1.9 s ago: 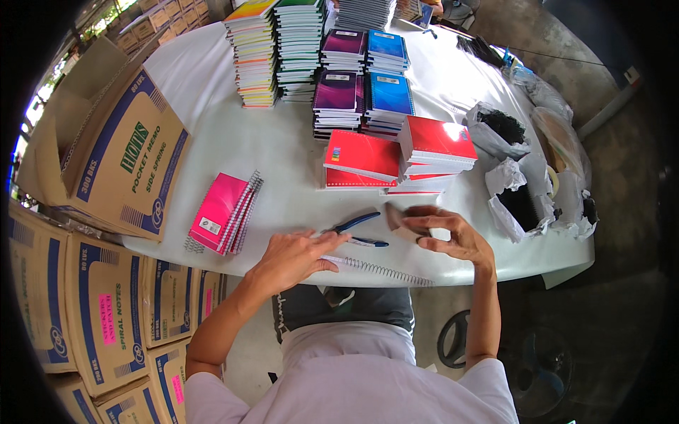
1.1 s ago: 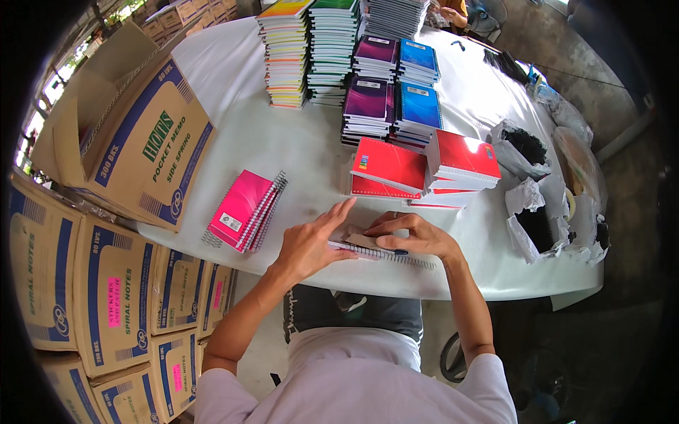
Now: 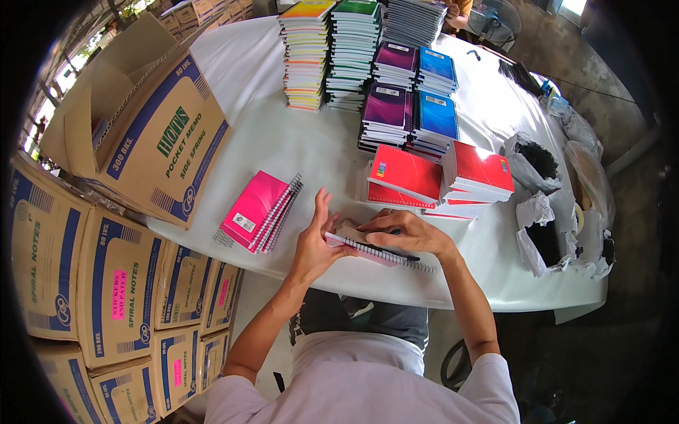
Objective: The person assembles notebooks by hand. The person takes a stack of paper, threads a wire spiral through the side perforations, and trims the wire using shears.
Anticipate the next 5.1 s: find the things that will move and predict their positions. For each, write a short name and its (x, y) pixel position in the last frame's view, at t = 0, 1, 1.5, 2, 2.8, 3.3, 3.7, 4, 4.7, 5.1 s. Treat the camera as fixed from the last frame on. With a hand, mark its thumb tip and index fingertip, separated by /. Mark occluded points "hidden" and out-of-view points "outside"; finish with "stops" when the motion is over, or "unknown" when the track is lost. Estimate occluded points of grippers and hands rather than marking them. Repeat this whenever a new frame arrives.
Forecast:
blue-handled wire cutters: hidden hidden (376, 242) (352, 261) (390, 233) stops
brown pad: (359, 233) (372, 223) (469, 258) stops
pink notebook: (361, 251) (366, 251) (325, 225) (325, 227) (292, 225) (258, 205) (252, 204) stops
red notebook: (406, 173) (406, 173) (406, 173) (406, 173) (406, 173) (406, 173) (399, 174) (402, 171) (400, 174) (392, 186)
black wire spiral: (384, 253) (366, 244) (337, 229) (339, 224) (293, 214) (275, 214) stops
left hand: (361, 254)/(320, 188) (352, 248)/(346, 210) (334, 256)/(325, 221) (327, 259)/(325, 218) (256, 232)/(286, 193) (255, 206)/(254, 173) (306, 196)/(313, 162) (325, 206)/(335, 173) (362, 184)/(359, 159) (375, 165)/(379, 145)
right hand: (371, 241)/(362, 232) (387, 246)/(388, 221) (384, 263)/(382, 236) (352, 275)/(345, 254) (316, 248)/(314, 215) (368, 195)/(353, 179) (393, 190)/(375, 168) (392, 187)/(374, 166) (403, 170)/(397, 151) (398, 210)/(412, 176)

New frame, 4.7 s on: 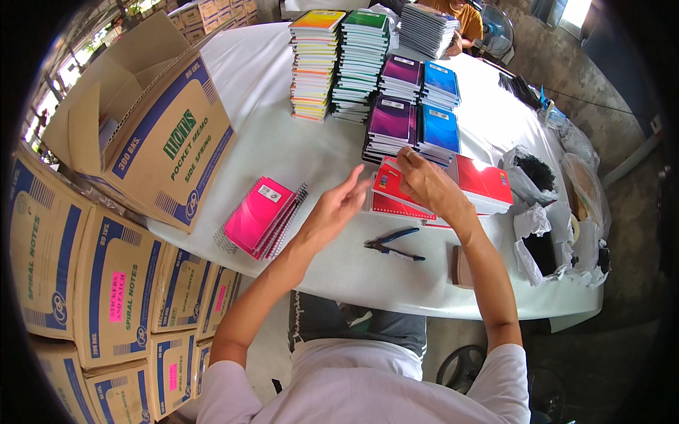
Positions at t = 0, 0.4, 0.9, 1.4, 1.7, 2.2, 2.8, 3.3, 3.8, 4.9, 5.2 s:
brown pad: (463, 266) (463, 266) (463, 266) (463, 266) (463, 266) (463, 266) (463, 266) (463, 266) (463, 266) (466, 266) (427, 274)
red notebook: (403, 185) (399, 197) (381, 272) (399, 276) (398, 276) (400, 276) (402, 271) (397, 271) (396, 274) (386, 289) (390, 285)
black wire spiral: hidden hidden hidden hidden hidden hidden (509, 241) (428, 269) (421, 277) (419, 304) (427, 300)
left hand: (366, 195)/(363, 170) (380, 177)/(383, 157) (369, 270)/(354, 214) (392, 280)/(405, 251) (387, 280)/(396, 251) (388, 278)/(397, 246) (390, 275)/(404, 246) (390, 274)/(405, 248) (396, 278)/(405, 252) (390, 299)/(404, 270) (385, 290)/(405, 251)
right hand: (406, 181)/(400, 163) (402, 220)/(416, 188) (387, 275)/(392, 266) (538, 237)/(540, 236) (522, 238)/(524, 233) (546, 234)/(546, 232) (501, 244)/(505, 230) (419, 276)/(417, 265) (419, 282)/(413, 272) (461, 286)/(456, 261) (441, 295)/(426, 278)

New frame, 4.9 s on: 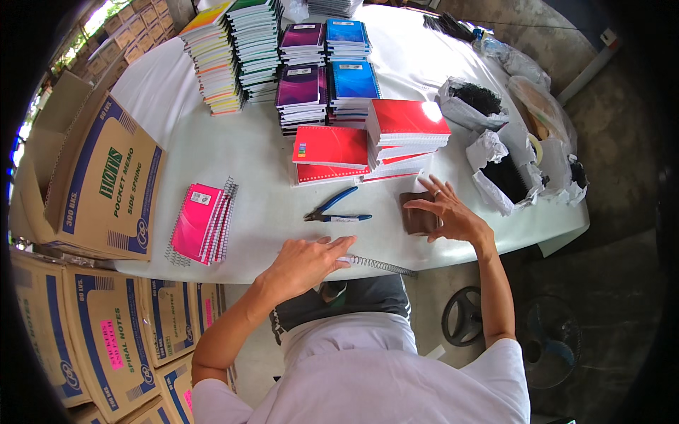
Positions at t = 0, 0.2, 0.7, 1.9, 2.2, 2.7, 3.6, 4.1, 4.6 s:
blue-handled wire cutters: (331, 210) (331, 210) (331, 210) (331, 210) (331, 210) (331, 210) (331, 210) (331, 208) (296, 251)
brown pad: (419, 213) (371, 233) (343, 228) (320, 227) (310, 233) (299, 229) (386, 200) (424, 198) (424, 198)
red notebook: (327, 260) (327, 255) (328, 249) (321, 243) (323, 248) (318, 250) (324, 245) (274, 217) (274, 216)
black wire spiral: (378, 265) (383, 259) (369, 249) (362, 240) (365, 249) (351, 255) (332, 231) (282, 217) (281, 215)
left hand: (345, 268)/(351, 234) (338, 260)/(343, 214) (341, 256)/(331, 195) (318, 250)/(295, 189) (322, 252)/(298, 190) (319, 254)/(272, 192) (309, 249)/(305, 214) (281, 245)/(261, 214) (275, 247)/(261, 212)
right hand: (422, 234)/(408, 209) (395, 250)/(375, 237) (369, 236)/(351, 230) (337, 235)/(324, 226) (332, 241)/(319, 228) (321, 242)/(311, 229) (386, 219)/(393, 196) (336, 218)/(325, 200) (298, 267)/(287, 243)

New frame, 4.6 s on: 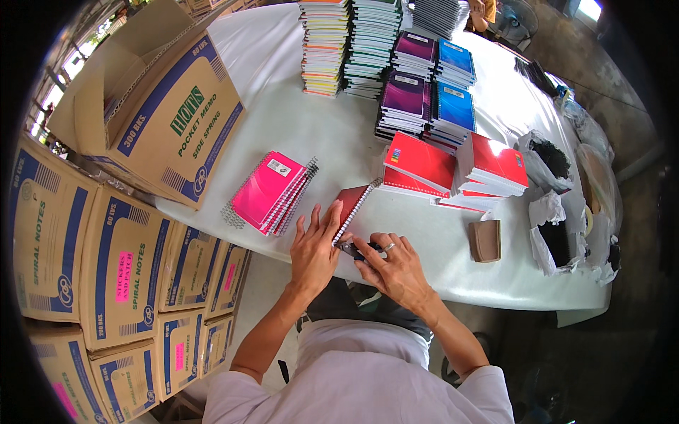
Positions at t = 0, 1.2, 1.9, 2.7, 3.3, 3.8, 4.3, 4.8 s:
blue-handled wire cutters: (361, 249) (409, 237) stops
red notebook: (349, 209) (266, 188) stops
red notebook: (420, 161) (415, 157) (415, 156) (376, 256) (387, 255) stops
black wire spiral: (355, 210) (287, 197) stops
left hand: (338, 239)/(339, 202) (342, 223)/(354, 192) (375, 211)/(374, 174) (360, 257)/(344, 201) (385, 262)/(398, 233) (390, 262)/(404, 228) stops
right hand: (359, 265)/(356, 240) (405, 166)/(406, 153) (411, 158)/(409, 146) (396, 262)/(399, 253) (556, 228)/(557, 222) (576, 224)/(578, 212) (420, 261)/(416, 248) (424, 262)/(417, 251)

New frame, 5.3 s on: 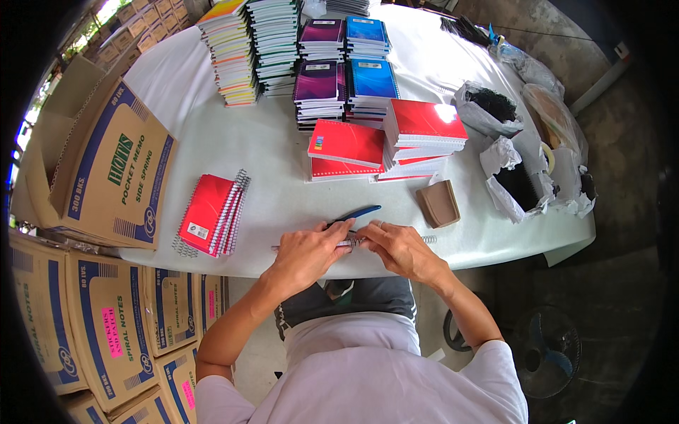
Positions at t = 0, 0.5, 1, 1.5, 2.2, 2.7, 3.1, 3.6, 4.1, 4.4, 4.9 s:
brown pad: (438, 204) (438, 204) (405, 215) (344, 242) (319, 224) (306, 221) (292, 226) (282, 220) (424, 210) (412, 218) (412, 218)
red notebook: (318, 246) (328, 254) (329, 252) (323, 251) (323, 243) (319, 242) (319, 243) (326, 241) (303, 229) (301, 242) (286, 214)
black wire spiral: (387, 241) (360, 254) (379, 256) (376, 257) (362, 248) (356, 242) (344, 246) (336, 236) (309, 213) (306, 233) (295, 212)
left hand: (347, 250)/(349, 218) (343, 263)/(354, 238) (332, 264)/(342, 218) (336, 260)/(332, 192) (324, 249)/(310, 179) (320, 247)/(283, 180) (318, 246)/(267, 182) (311, 240)/(276, 196) (288, 233)/(283, 205) (290, 246)/(290, 221) (280, 235)/(270, 208)
right hand: (366, 250)/(366, 237) (367, 264)/(358, 249) (421, 236)/(401, 218) (363, 249)/(339, 231) (342, 233)/(324, 221) (333, 231)/(314, 217) (319, 232)/(304, 217) (307, 228)/(301, 202) (413, 229)/(421, 198) (326, 239)/(323, 214) (360, 228)/(356, 205)

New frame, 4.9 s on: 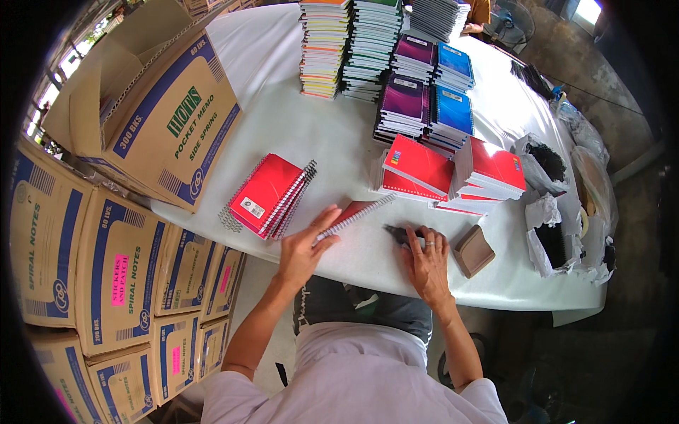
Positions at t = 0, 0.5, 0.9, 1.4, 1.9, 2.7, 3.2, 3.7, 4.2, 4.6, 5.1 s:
blue-handled wire cutters: (408, 238) (365, 254) (358, 256) (403, 227) stops
red notebook: (348, 216) (360, 213) (356, 213) (286, 193) (260, 187) stops
black wire spiral: (355, 216) (364, 216) (363, 216) (296, 187) (279, 196) stops
left hand: (335, 234)/(334, 206) (354, 239)/(350, 208) (352, 238)/(348, 209) (260, 208)/(266, 169) (259, 192)/(259, 163) (330, 199)/(343, 168) (353, 200)/(358, 164) (367, 183)/(362, 150) (371, 181)/(363, 147) (374, 182)/(368, 148) (381, 185)/(376, 155)
right hand: (408, 247)/(411, 225) (362, 275)/(361, 245) (363, 273)/(359, 252) (362, 239)/(369, 193) (308, 224)/(296, 209) (401, 175)/(386, 157) (404, 168)/(397, 148) (399, 181)/(398, 166) (397, 186)/(396, 167) (409, 176)/(406, 164) (407, 182)/(400, 168)

